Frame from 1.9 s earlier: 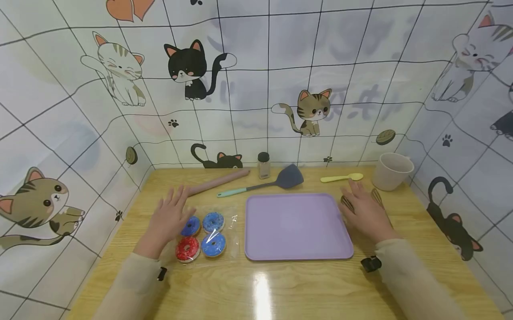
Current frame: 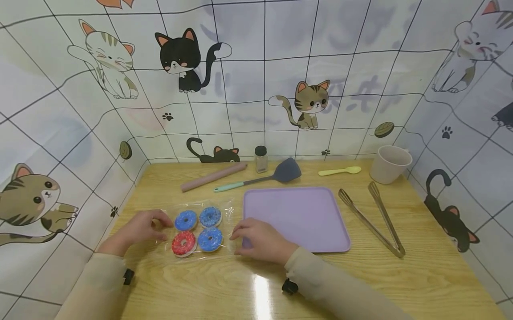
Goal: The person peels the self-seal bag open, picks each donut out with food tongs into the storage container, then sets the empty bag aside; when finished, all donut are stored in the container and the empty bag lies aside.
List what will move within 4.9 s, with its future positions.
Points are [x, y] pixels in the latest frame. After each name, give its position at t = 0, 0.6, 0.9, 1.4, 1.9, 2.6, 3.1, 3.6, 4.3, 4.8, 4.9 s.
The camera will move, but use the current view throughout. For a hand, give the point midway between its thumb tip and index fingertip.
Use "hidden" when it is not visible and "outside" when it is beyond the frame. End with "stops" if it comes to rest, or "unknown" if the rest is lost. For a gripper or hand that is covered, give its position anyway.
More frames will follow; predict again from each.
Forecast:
right hand: [236, 247] [235, 253] [235, 253] [237, 249] [241, 245] [234, 239] [237, 242] [246, 239] [252, 239] [248, 227] [247, 226]

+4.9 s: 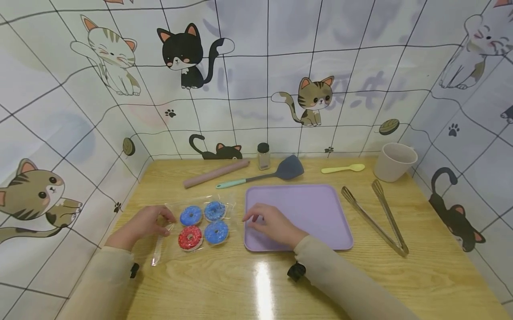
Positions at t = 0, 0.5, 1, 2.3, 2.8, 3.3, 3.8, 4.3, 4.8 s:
right hand: [249, 223] [239, 223] [240, 224] [253, 222] [243, 213] [240, 217] [244, 215] [249, 216] [253, 218]

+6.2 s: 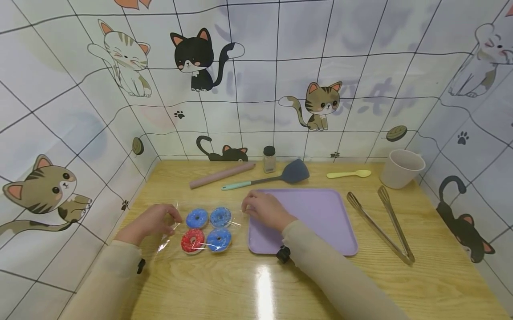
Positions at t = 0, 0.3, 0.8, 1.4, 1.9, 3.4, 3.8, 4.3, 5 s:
left hand: [180, 229] [180, 229] [180, 230] [180, 229] [180, 229] [223, 223] [224, 223] [221, 218] [221, 220]
right hand: [248, 212] [254, 209] [257, 210] [248, 210] [255, 204] [252, 226] [252, 226] [253, 222] [302, 218]

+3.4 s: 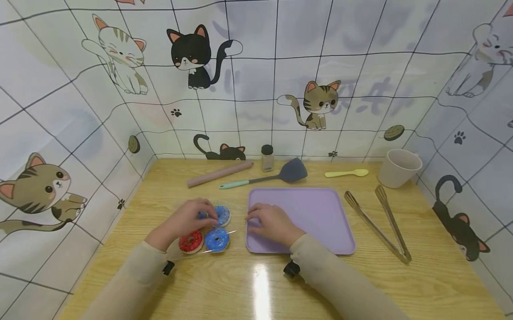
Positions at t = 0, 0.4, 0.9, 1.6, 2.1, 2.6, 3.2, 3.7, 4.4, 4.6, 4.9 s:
metal food tongs: [385, 223] [385, 223] [385, 223] [385, 223] [385, 223] [385, 223] [385, 221] [385, 221] [374, 212] [363, 211] [338, 216]
right hand: [250, 225] [250, 225] [250, 221] [300, 217] [348, 218] [378, 217] [385, 219] [391, 223] [381, 220] [370, 219] [348, 222]

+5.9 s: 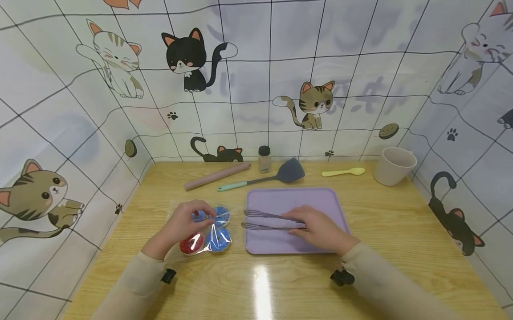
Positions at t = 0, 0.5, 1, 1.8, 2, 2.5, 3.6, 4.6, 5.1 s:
metal food tongs: [280, 222] [265, 221] [266, 221] [262, 218] [266, 218] [277, 217] [336, 213] [358, 214] [341, 212]
light blue sprinkled donut: [221, 216] [221, 216] [221, 216] [223, 215] [225, 215] [235, 213] [292, 202] [314, 201] [314, 200]
right hand: [288, 225] [272, 222] [270, 222] [268, 220] [272, 219] [284, 219] [345, 218] [365, 218] [349, 217]

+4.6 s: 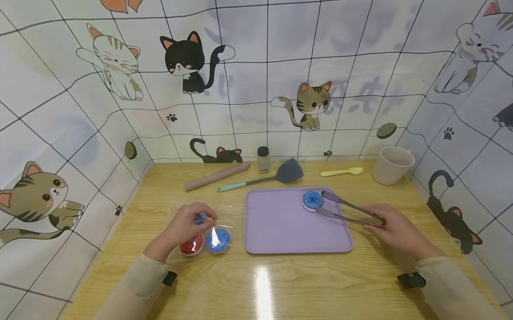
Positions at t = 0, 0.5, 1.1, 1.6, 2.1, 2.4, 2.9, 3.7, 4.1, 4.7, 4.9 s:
metal food tongs: [356, 213] [339, 212] [296, 215] [277, 220] [266, 223] [263, 225] [259, 227] [258, 228] [271, 226] [295, 222] [303, 219]
blue frosted donut: [218, 240] [218, 240] [218, 240] [218, 240] [218, 240] [218, 240] [218, 240] [215, 237] [227, 232] [252, 224] [260, 218]
right hand: [363, 217] [347, 216] [304, 217] [284, 221] [273, 223] [271, 224] [265, 227] [266, 228] [278, 226] [304, 223] [311, 220]

